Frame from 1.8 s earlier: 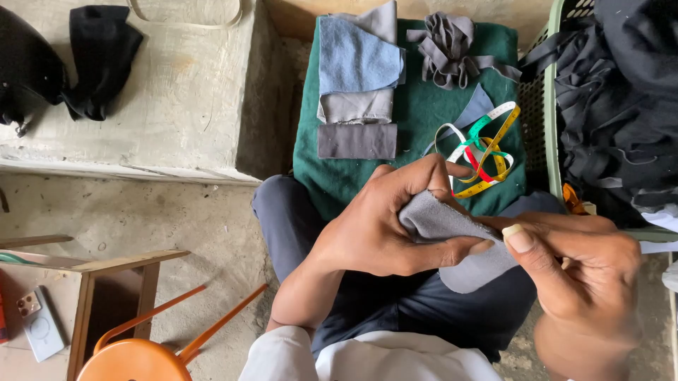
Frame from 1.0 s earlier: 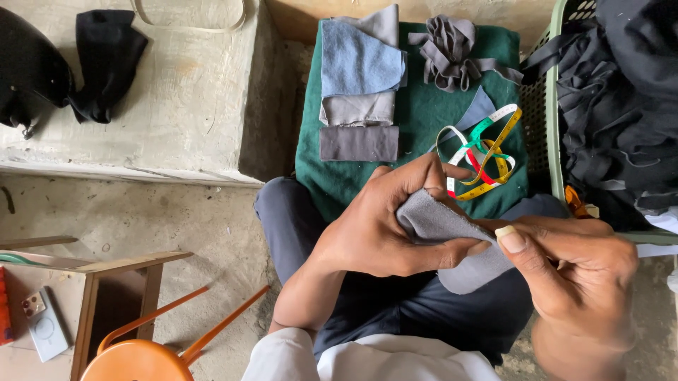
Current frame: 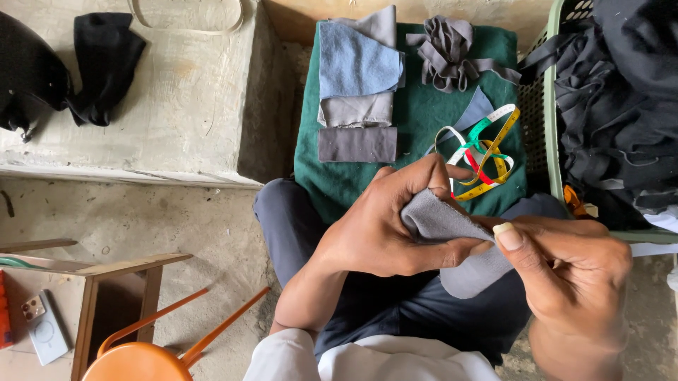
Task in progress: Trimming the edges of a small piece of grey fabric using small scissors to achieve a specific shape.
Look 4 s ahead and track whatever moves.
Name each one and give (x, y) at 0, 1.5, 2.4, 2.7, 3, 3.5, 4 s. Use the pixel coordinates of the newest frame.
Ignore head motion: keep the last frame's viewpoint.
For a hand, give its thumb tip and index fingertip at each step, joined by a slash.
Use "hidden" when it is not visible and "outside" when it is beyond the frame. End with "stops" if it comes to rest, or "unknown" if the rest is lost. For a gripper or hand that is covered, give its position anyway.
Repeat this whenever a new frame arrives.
right hand: (502, 224)/(490, 251) (506, 223)/(539, 277) (504, 226)/(542, 274) (502, 225)/(516, 268) (511, 222)/(504, 252) (500, 224)/(492, 259) (499, 225)/(529, 277)

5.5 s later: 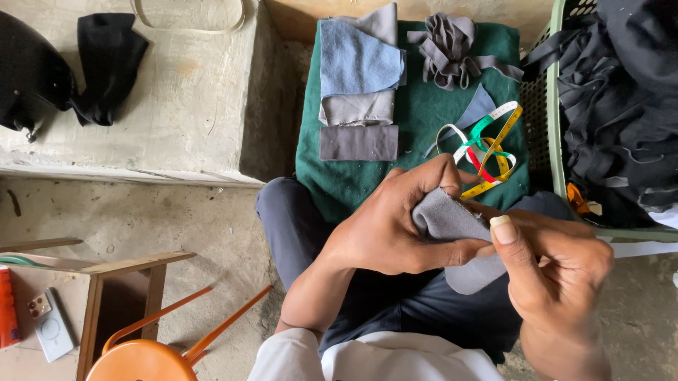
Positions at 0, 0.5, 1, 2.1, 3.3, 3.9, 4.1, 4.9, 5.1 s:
small grey fabric piece: (461, 230) (462, 232) (463, 231) (455, 228) (447, 234) (447, 233) (446, 233) (446, 228) (446, 227)
left hand: (487, 249)/(440, 207) (483, 251)/(441, 208) (490, 251)/(434, 207) (467, 245)/(410, 205) (472, 257)/(422, 217) (475, 255)/(421, 214) (475, 255)/(421, 211) (476, 248)/(420, 207) (476, 247)/(423, 207)
right hand: (500, 219)/(526, 276) (497, 221)/(515, 276) (515, 244)/(484, 211) (549, 265)/(510, 212) (501, 236)/(537, 278) (496, 235)/(542, 286) (495, 234)/(521, 277) (494, 232)/(486, 237) (495, 233)/(493, 252)

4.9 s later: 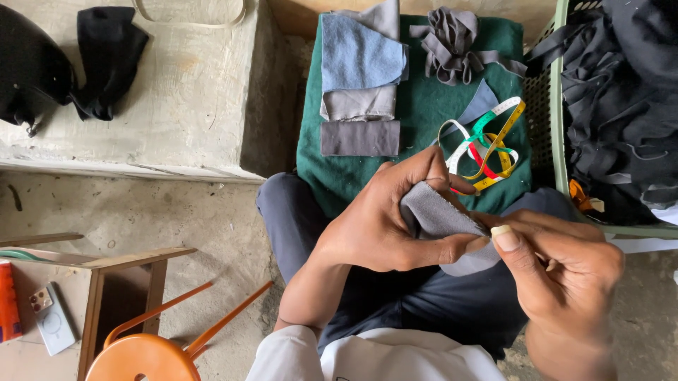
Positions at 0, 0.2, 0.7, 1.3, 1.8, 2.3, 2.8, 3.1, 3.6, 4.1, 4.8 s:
left hand: (480, 244)/(424, 202) (481, 244)/(427, 203) (480, 243)/(430, 203) (478, 243)/(428, 203) (479, 249)/(435, 204) (478, 245)/(436, 206) stops
right hand: (498, 228)/(489, 234) (499, 229)/(497, 248) (496, 230)/(490, 245) (495, 230)/(488, 231) (493, 227)/(497, 248) (496, 230)/(487, 225) (495, 225)/(491, 249) (496, 225)/(499, 255) (494, 229)/(501, 256) (496, 228)/(500, 248) (492, 233)/(483, 245)

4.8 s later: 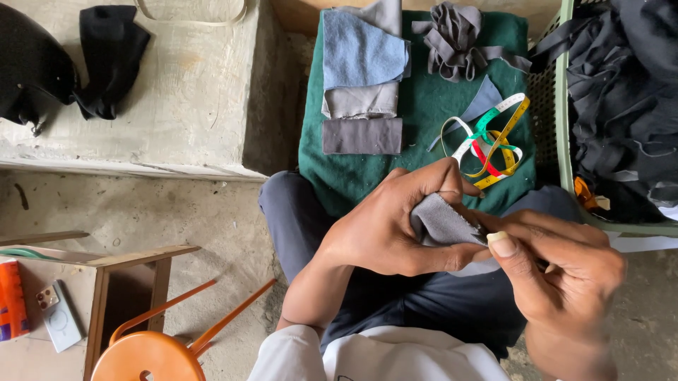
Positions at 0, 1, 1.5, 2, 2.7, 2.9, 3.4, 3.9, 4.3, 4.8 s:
small grey fabric piece: (451, 230) (454, 231) (452, 234) (453, 233) (454, 233) (454, 231) (455, 231) (456, 231) (452, 221) (475, 239)
small metal scissors: hidden hidden hidden hidden hidden hidden hidden (490, 225) (540, 245) (575, 252)
left hand: (481, 255)/(437, 210) (484, 258)/(441, 210) (484, 262)/(440, 213) (481, 260)/(440, 212) (485, 260)/(445, 210) (483, 259)/(444, 211) (485, 257)/(443, 210) (487, 252)/(438, 211) (482, 243)/(429, 204) (448, 222)/(410, 201)
right hand: (495, 233)/(486, 245) (501, 232)/(496, 252) (502, 232)/(495, 254) (499, 232)/(495, 252) (500, 236)/(496, 253) (501, 232)/(499, 253) (501, 237)/(492, 231) (505, 229)/(494, 217) (481, 241)/(506, 232) (528, 240)/(538, 233)

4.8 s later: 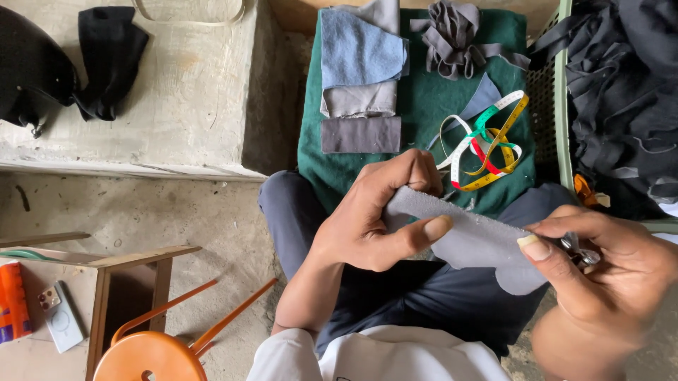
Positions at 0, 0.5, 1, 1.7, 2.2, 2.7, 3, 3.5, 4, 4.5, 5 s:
small grey fabric piece: (472, 237) (472, 234) (436, 223) (435, 225) (443, 220) stops
small metal scissors: (573, 249) (577, 254) (539, 246) (528, 233) hidden hidden hidden hidden hidden hidden hidden
left hand: (445, 220)/(407, 199) (457, 230)/(394, 199) (469, 244)/(423, 200) (470, 251)/(408, 201) (476, 241)/(411, 197) stops
right hand: (526, 238)/(537, 230) (528, 243)/(532, 236) (484, 229)/(492, 223) (556, 243)/(504, 210) (511, 229)/(482, 230) (505, 227)/(532, 275) (506, 224)/(526, 277) (502, 225)/(504, 264) (502, 229)/(499, 258) (503, 230)/(508, 252) (503, 230)/(507, 259)

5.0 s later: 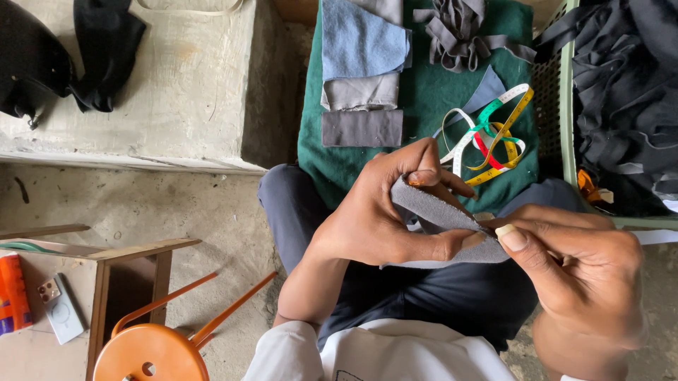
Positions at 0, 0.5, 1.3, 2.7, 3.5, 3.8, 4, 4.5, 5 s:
right hand: (508, 228)/(510, 258) (502, 231)/(496, 248) (505, 236)/(503, 251) (498, 230)/(487, 239) (506, 233)/(485, 223) (510, 225)/(500, 245) (512, 223)/(497, 241) (504, 227)/(497, 250) (500, 224)/(504, 251)

